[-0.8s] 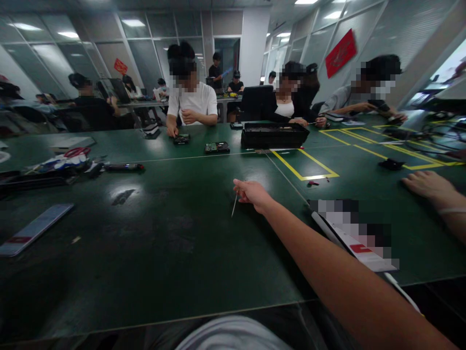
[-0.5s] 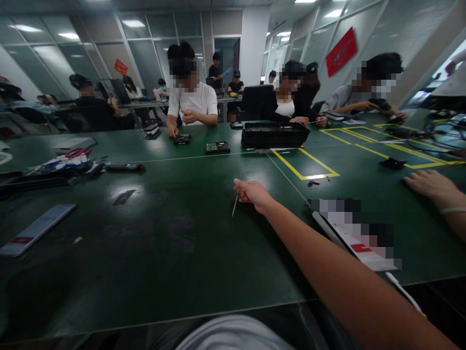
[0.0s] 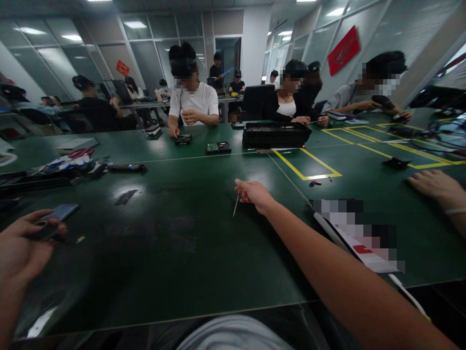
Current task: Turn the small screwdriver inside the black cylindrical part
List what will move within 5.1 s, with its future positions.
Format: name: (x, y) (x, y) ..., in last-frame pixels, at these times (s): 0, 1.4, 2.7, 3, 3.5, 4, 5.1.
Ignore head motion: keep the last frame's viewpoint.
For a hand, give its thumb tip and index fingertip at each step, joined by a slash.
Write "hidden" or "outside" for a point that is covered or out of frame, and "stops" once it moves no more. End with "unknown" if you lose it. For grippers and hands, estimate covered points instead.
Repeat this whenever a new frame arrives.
small screwdriver: (238, 198) (229, 190) (228, 188) (228, 189) (230, 186) stops
black cylindrical part: (45, 232) (203, 196) (204, 195) (203, 196) (206, 194) stops
left hand: (54, 222)/(61, 214) (207, 200)/(209, 189) (208, 201)/(210, 189) (208, 201)/(210, 188) (210, 199)/(213, 186) stops
right hand: (236, 181)/(236, 190) (233, 184)/(231, 185) (231, 182)/(230, 185) (230, 180)/(234, 195) (230, 180)/(231, 187) (230, 180)/(227, 188) (242, 173)/(239, 182)

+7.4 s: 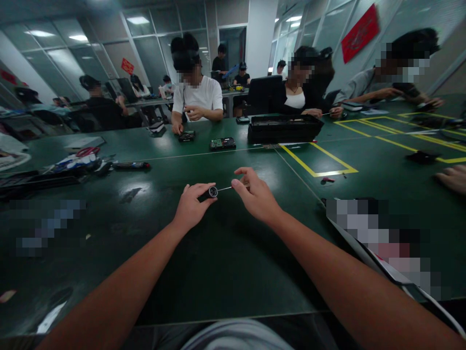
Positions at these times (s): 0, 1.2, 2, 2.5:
small screwdriver: (232, 187) (240, 184) stops
black cylindrical part: (209, 193) (212, 194) (200, 189) (212, 203)
left hand: (214, 197)/(216, 185) (216, 199)/(219, 184) (213, 188)/(210, 187) (218, 208)/(220, 201)
right hand: (235, 181)/(233, 176) (249, 170)/(246, 177) (231, 182)/(232, 181) (230, 182)/(233, 186)

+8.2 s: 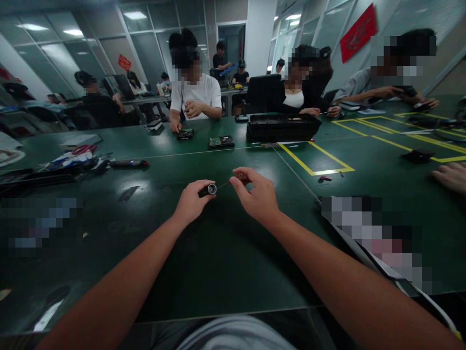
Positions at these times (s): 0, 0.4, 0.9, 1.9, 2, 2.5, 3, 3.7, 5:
small screwdriver: (230, 181) (230, 182) (230, 184) (231, 187) (231, 186) (231, 184) (241, 181) (236, 181) (233, 186)
right hand: (232, 179)/(231, 174) (231, 180)/(231, 175) (228, 179)/(237, 185) (233, 178)/(230, 180) (233, 181)/(229, 176) (234, 180)/(232, 174) (253, 165)/(248, 174) (242, 169)/(240, 176) (237, 176)/(232, 176)

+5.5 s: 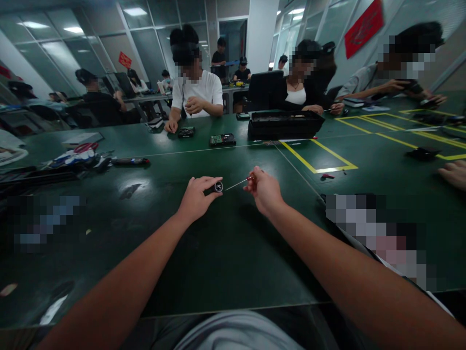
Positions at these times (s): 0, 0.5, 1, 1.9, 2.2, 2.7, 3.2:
left hand: (219, 194)/(222, 180) (219, 196)/(223, 183) (221, 196)/(224, 182) (222, 197)/(224, 183) (216, 185)/(214, 172) (221, 194)/(220, 193) (223, 198)/(223, 198)

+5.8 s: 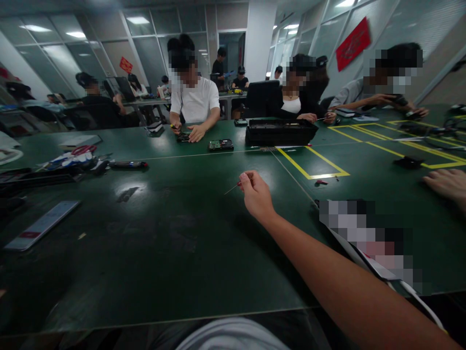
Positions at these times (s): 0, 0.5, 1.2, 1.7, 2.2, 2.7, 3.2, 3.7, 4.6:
small screwdriver: (237, 186) (237, 186) (235, 184) (228, 184) (227, 191) (224, 189) (238, 181) (228, 185) (230, 188)
black cylindrical part: hidden hidden (107, 207) (191, 179) (205, 188) (206, 191) (206, 191) (206, 192) (208, 195)
right hand: (242, 174)/(239, 181) (242, 173)/(239, 180) (235, 182)/(231, 175) (222, 203)/(222, 180) (214, 231)/(218, 188) (218, 221)/(217, 187) (232, 180)/(231, 186) (231, 181)/(229, 180) (234, 179)/(229, 179)

